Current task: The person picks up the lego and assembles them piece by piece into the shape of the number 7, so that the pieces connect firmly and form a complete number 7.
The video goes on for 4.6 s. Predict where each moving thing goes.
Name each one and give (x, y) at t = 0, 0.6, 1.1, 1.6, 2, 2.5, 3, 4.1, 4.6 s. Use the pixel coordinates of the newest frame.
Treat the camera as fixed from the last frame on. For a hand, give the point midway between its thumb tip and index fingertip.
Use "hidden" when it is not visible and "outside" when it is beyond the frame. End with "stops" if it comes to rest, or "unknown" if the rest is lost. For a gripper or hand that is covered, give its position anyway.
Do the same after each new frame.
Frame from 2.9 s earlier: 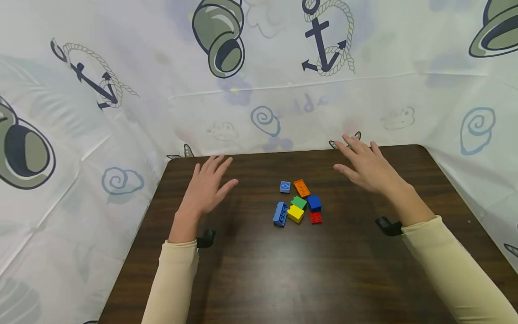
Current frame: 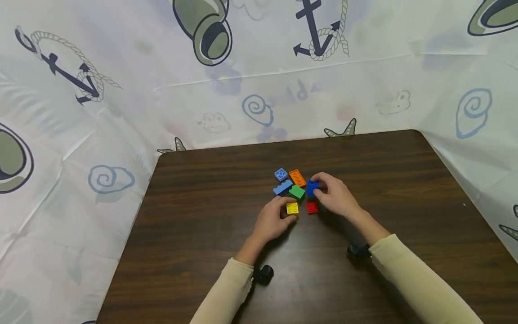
dark blue square brick: (312, 188) (293, 202) (292, 204) (292, 205) (292, 205) (293, 206) (294, 205) (292, 205) (292, 210)
right hand: (305, 187) (286, 200) (285, 204) (285, 204) (285, 204) (285, 204) (291, 190) (294, 183) (285, 197)

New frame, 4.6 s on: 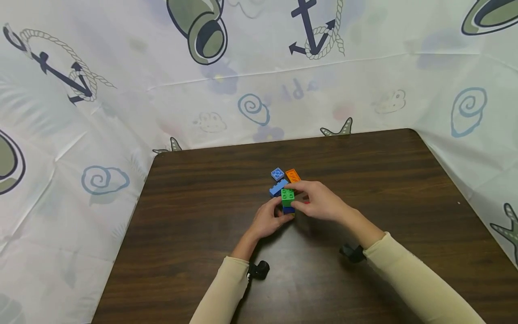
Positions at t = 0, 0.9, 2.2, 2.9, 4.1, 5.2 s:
long orange brick: (293, 176) (293, 176) (293, 176) (293, 176) (305, 185) (291, 185)
left hand: (285, 208) (281, 192) (285, 193) (285, 195) (285, 194) (293, 202)
right hand: (281, 196) (281, 199) (282, 198) (283, 198) (301, 195) (286, 180)

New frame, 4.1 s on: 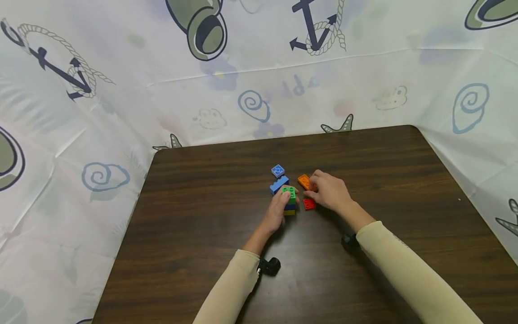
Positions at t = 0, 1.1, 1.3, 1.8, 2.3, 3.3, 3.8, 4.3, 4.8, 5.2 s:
long orange brick: (305, 182) (292, 182) (287, 185) (282, 192) stops
left hand: (286, 191) (294, 199) (293, 201) (292, 197) (292, 196) (283, 190) (284, 190) (283, 189) (285, 190) (287, 194)
right hand: (301, 192) (287, 177) (282, 180) (275, 186) (277, 186) (276, 187) (278, 188) (278, 187) (285, 184) (300, 203)

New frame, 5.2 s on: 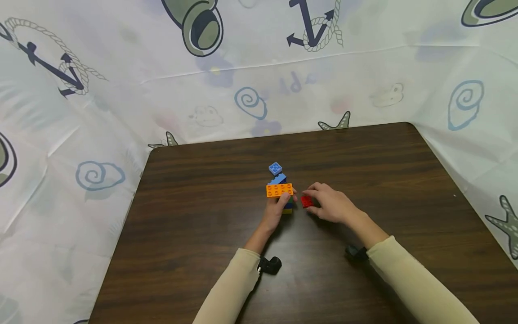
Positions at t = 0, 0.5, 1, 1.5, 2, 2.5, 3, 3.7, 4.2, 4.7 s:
red square brick: (307, 202) (310, 201) (277, 181) (257, 193) stops
long light blue brick: (278, 179) (278, 179) (278, 179) (278, 179) (278, 179) (278, 179) (278, 179) (278, 179) (272, 185) (293, 191)
left hand: (284, 191) (273, 192) (251, 190) (251, 191) (256, 192) (260, 193) stops
right hand: (298, 201) (304, 200) (272, 183) (253, 194) (261, 193) (262, 193) (269, 177) (277, 183) (279, 189) (283, 192)

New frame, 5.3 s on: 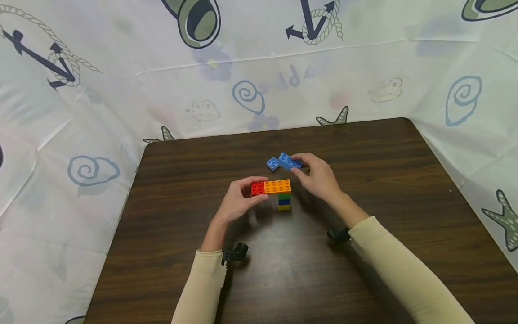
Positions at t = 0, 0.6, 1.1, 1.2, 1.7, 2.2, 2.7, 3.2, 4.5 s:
long light blue brick: (290, 162) (263, 183) (263, 184) (263, 184) (265, 184) stops
left hand: (261, 188) (260, 189) (253, 179) (251, 176) (252, 176) (253, 175) (253, 174) (254, 177) (262, 175)
right hand: (284, 166) (260, 183) (260, 186) (260, 186) (262, 187) (265, 177) stops

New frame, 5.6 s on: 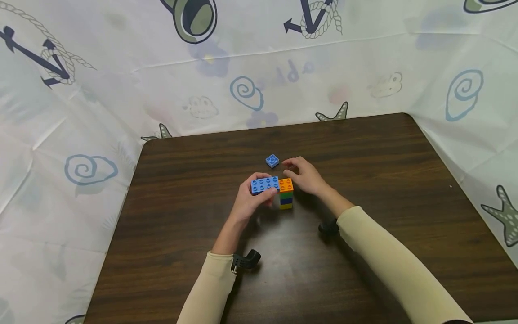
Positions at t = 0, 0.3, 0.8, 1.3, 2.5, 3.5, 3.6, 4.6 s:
light blue square brick: (272, 160) (272, 160) (272, 159) (278, 162) (292, 161) (284, 177) stops
left hand: (265, 183) (269, 187) (276, 189) (274, 188) (275, 188) (276, 188) (276, 188) (261, 179)
right hand: (277, 169) (272, 169) (264, 173) (271, 169) (283, 158) (274, 178) stops

